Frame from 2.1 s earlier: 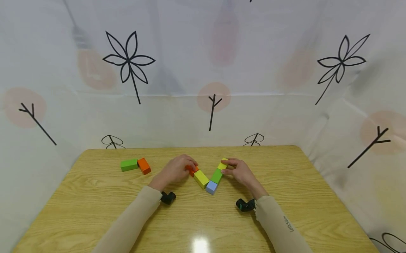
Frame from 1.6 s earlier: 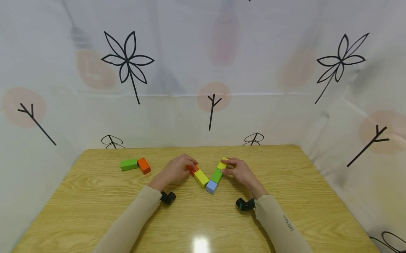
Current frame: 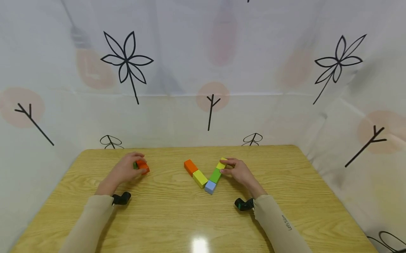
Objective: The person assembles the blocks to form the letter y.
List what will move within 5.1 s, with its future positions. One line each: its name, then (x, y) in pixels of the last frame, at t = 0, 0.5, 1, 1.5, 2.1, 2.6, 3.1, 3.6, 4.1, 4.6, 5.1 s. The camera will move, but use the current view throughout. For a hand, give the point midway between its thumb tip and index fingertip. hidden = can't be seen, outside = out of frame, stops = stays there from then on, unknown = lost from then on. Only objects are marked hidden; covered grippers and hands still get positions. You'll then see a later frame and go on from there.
orange rectangular block: (143, 166) (143, 166) (145, 167) (150, 169) (161, 179) (173, 187) (182, 195) (189, 200) (199, 202) stops
left hand: (151, 168) (151, 169) (153, 169) (158, 172) (170, 181) (181, 190) (190, 198) (197, 203) (207, 207) stops

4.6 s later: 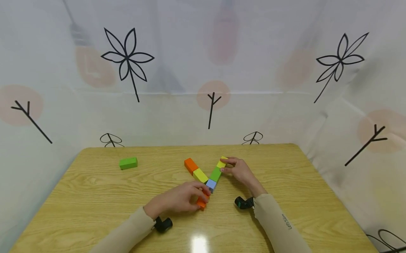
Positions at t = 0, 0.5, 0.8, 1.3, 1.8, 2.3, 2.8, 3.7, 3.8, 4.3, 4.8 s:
green rectangular block: (128, 164) (128, 164) (128, 164) (128, 164) (128, 164) (128, 164) (128, 164) (131, 163) (130, 163) (133, 162) (139, 164)
left hand: (209, 207) (209, 206) (210, 204) (210, 202) (208, 202) (186, 185) (158, 168) (136, 163) (136, 164) (138, 162) (144, 164)

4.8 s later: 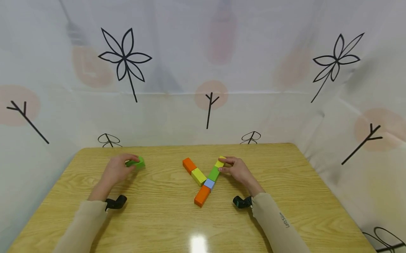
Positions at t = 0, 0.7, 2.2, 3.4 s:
green rectangular block: (136, 164) (155, 172) (177, 200) (192, 211)
left hand: (142, 164) (162, 174) (186, 201) (202, 211)

